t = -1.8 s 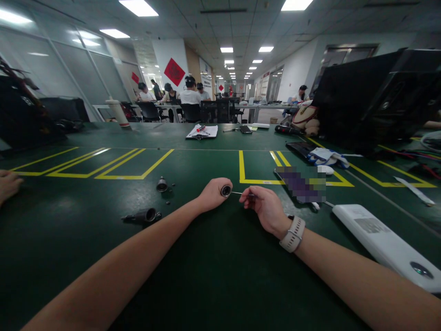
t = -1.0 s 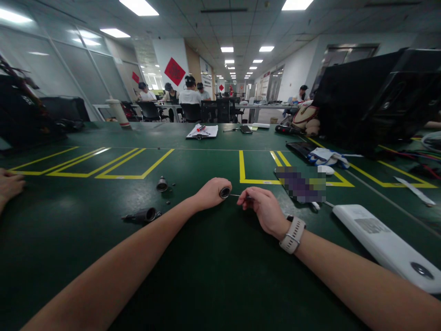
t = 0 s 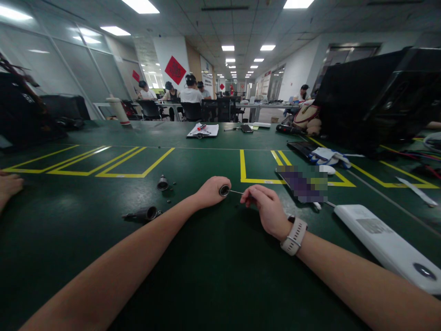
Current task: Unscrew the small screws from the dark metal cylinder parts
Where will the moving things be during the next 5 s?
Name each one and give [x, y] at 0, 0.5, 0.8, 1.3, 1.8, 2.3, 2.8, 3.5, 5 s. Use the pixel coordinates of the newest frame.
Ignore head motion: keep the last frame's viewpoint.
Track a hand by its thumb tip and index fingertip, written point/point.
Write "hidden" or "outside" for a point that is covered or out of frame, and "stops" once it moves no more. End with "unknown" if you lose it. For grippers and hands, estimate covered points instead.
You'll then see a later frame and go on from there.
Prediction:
right hand: [249, 188]/[243, 199] [241, 193]/[233, 202] [242, 191]/[235, 201] [247, 186]/[240, 193] [249, 184]/[244, 191] [246, 186]/[241, 193] [249, 185]/[244, 193] [250, 187]/[247, 197] [242, 191]/[236, 202]

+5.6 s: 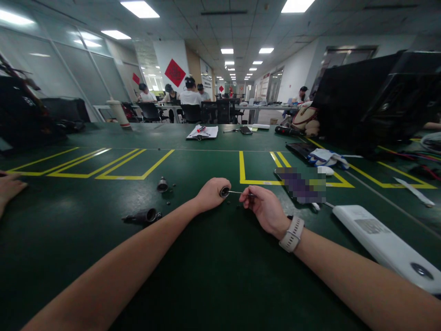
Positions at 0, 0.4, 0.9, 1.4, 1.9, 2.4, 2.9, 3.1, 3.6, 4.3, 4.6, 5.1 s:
dark metal cylinder part: [225, 192] [225, 193] [226, 194] [226, 194] [227, 196] [226, 196] [226, 193] [227, 195] [218, 176] [219, 195] [236, 214] [238, 226]
purple-handled screwdriver: [245, 193] [245, 195] [244, 196] [247, 195] [250, 196] [251, 197] [249, 198] [252, 196] [235, 196] [271, 232] [291, 222] [289, 229]
left hand: [226, 192]/[227, 195] [225, 193]/[227, 196] [225, 192]/[227, 196] [225, 193]/[227, 196] [225, 194]/[227, 197] [225, 192]/[227, 196] [225, 194]/[227, 194] [227, 196]/[229, 196] [222, 178]/[219, 176] [232, 200]/[227, 187] [242, 226]/[240, 201] [242, 234]/[244, 211]
right hand: [249, 187]/[244, 195] [246, 189]/[243, 197] [246, 189]/[242, 199] [248, 187]/[246, 197] [249, 188]/[247, 197] [251, 189]/[249, 199] [248, 189]/[247, 199] [252, 188]/[250, 198] [234, 204]/[228, 196] [268, 242]/[255, 234] [290, 209]/[285, 221] [276, 227]/[278, 241]

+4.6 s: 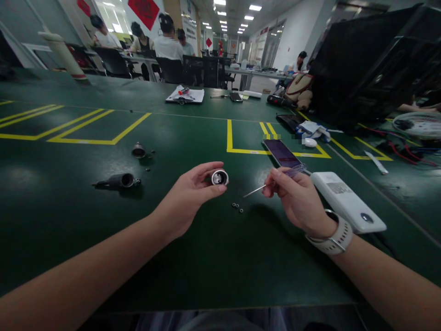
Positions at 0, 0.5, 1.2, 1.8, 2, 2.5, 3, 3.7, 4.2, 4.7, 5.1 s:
dark metal cylinder part: [218, 178] [220, 188] [223, 194] [224, 199] [223, 201] [223, 202] [223, 202] [229, 196] [228, 195] [226, 198] [226, 199]
purple-handled screwdriver: [272, 183] [270, 190] [272, 187] [259, 227] [256, 231] [254, 234] [273, 217] [266, 191] [265, 190] [269, 209] [258, 223]
left hand: [224, 189]/[224, 166] [224, 195]/[227, 176] [228, 203]/[232, 183] [229, 203]/[233, 190] [229, 202]/[232, 193] [228, 203]/[232, 194] [227, 203]/[232, 195] [234, 205]/[233, 186] [232, 196]/[232, 184] [230, 203]/[230, 187] [229, 202]/[232, 188]
right hand: [273, 171]/[267, 182] [257, 189]/[258, 201] [271, 177]/[266, 187] [251, 233]/[240, 227] [251, 238]/[240, 235] [249, 241]/[238, 238] [262, 221]/[256, 221] [258, 185]/[258, 195] [262, 177]/[263, 188] [258, 214]/[253, 215] [250, 228]/[243, 227]

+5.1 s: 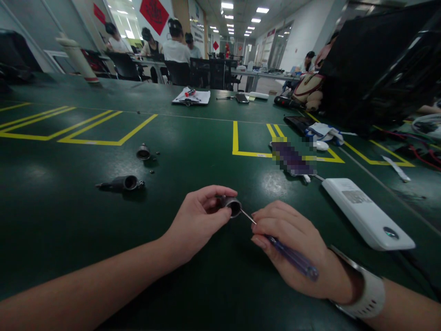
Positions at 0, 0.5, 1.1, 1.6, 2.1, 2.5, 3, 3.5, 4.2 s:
dark metal cylinder part: [232, 206] [232, 207] [233, 206] [230, 205] [229, 206] [228, 197] [228, 199] [227, 196] [230, 202]
purple-handled screwdriver: [268, 237] [268, 230] [273, 228] [268, 233] [265, 241] [279, 196] [274, 201] [275, 193] [271, 221]
left hand: [235, 210]/[238, 195] [235, 216]/[240, 196] [233, 214]/[241, 198] [237, 212]/[238, 195] [236, 210]/[237, 197] [233, 208]/[232, 187] [234, 209]/[233, 188] [233, 205]/[233, 186] [235, 205]/[238, 190]
right hand: [258, 241]/[251, 240] [260, 237]/[254, 237] [260, 231]/[257, 236] [261, 240]/[252, 239] [258, 248]/[247, 247] [272, 188]/[272, 198] [261, 196]/[261, 206] [275, 183]/[272, 192] [260, 226]/[254, 225]

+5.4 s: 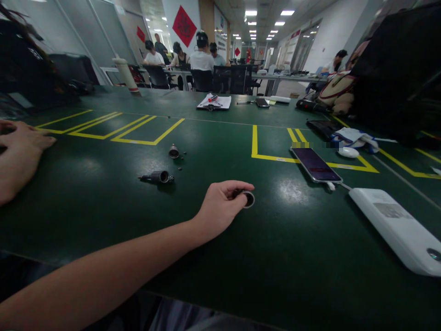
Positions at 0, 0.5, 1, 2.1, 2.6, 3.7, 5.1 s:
dark metal cylinder part: [247, 199] [238, 165] [232, 156] [229, 163] stops
purple-handled screwdriver: hidden hidden [375, 176] [256, 171] [253, 173] [256, 170] [262, 178]
left hand: [249, 196]/[255, 189] [243, 177]/[243, 157] [238, 164]/[235, 152] [240, 164]/[233, 166] [240, 164]/[232, 166] [241, 166]/[233, 167] [237, 167]/[233, 166]

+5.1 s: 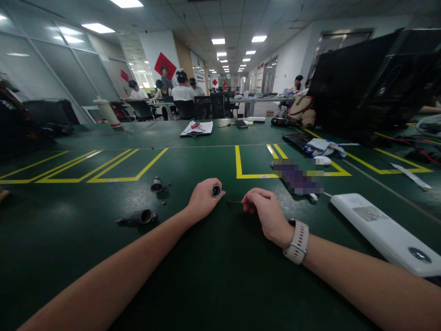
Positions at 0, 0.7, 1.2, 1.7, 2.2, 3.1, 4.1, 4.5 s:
purple-handled screwdriver: [248, 203] [255, 197] [245, 201] [245, 198] [241, 197] stops
right hand: [246, 196]/[243, 204] [249, 184]/[251, 199] [235, 200]/[231, 204] [236, 195]/[233, 201] [240, 192]/[237, 198] [242, 190]/[240, 198] [242, 191]/[239, 198] [239, 193]/[238, 201]

